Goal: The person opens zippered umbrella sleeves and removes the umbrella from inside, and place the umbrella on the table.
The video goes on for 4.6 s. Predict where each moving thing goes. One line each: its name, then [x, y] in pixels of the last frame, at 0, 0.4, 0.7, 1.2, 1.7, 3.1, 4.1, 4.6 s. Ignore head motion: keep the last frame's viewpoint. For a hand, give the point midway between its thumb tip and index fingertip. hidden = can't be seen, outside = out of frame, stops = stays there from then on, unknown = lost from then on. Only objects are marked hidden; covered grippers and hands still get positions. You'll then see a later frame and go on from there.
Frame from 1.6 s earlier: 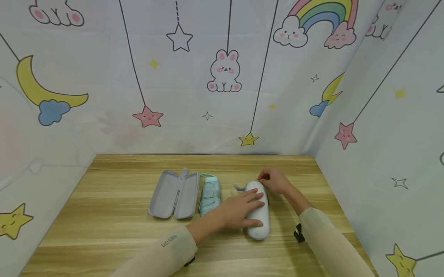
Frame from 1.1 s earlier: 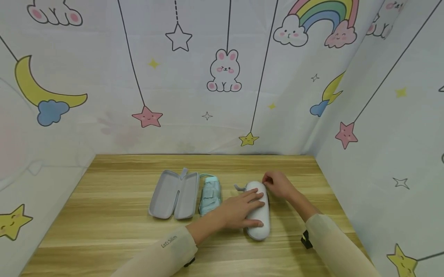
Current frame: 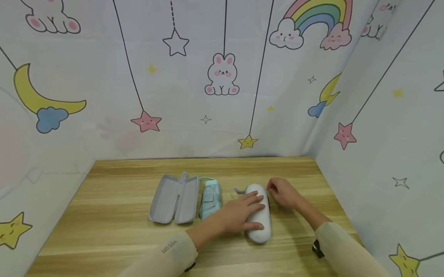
white zippered umbrella case: [257, 213] [258, 213] [257, 213] [258, 212] [258, 209] [257, 203] stops
left hand: [259, 214] [260, 214] [260, 214] [259, 213] [259, 209] [259, 203] [259, 203] unknown
right hand: [264, 188] [265, 190] [265, 191] [266, 190] [265, 191] [266, 194] [267, 199] [268, 201]

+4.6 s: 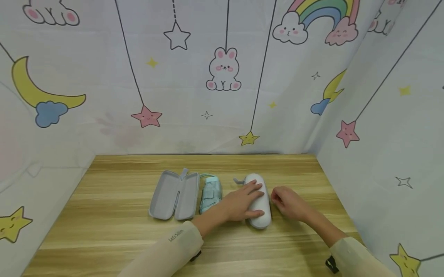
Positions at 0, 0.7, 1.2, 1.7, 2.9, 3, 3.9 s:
right hand: [268, 199] [268, 202] [268, 204] [269, 207] [268, 200] [268, 198] [265, 182]

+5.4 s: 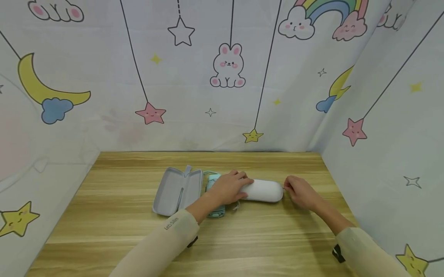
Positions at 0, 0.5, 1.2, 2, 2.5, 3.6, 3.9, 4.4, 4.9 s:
right hand: [280, 187] [281, 188] [281, 187] [282, 191] [283, 193] [281, 198] [281, 198] [279, 200] [277, 201]

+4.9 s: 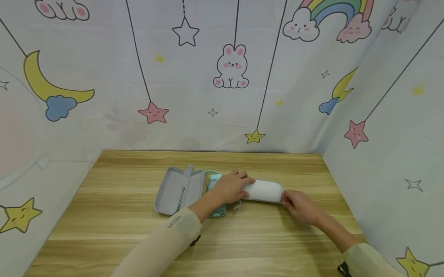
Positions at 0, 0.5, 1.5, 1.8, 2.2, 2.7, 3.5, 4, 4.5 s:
right hand: [278, 202] [276, 203] [273, 204] [273, 204] [272, 204] [271, 204] [266, 204] stops

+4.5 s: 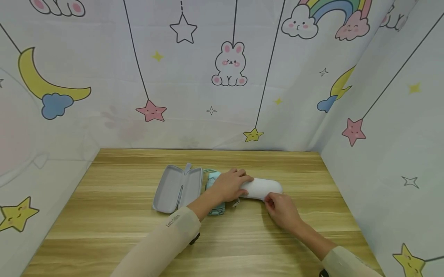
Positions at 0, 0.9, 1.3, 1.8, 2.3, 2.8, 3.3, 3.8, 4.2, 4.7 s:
right hand: [261, 202] [257, 202] [255, 202] [253, 201] [250, 201] [248, 201] [247, 201] [246, 201] [248, 200] [261, 181]

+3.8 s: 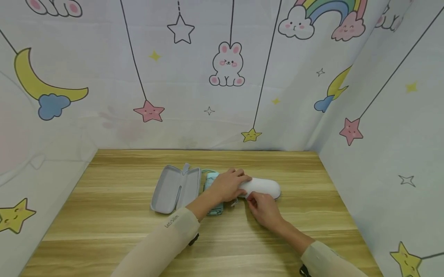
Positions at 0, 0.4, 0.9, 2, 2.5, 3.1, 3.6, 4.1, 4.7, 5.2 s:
left hand: [245, 184] [245, 185] [244, 185] [243, 182] [242, 179] [250, 181] [251, 180] stops
right hand: [244, 201] [246, 200] [260, 181] [260, 181] [260, 190] [257, 188] [255, 189] [256, 189] [261, 185] [259, 184]

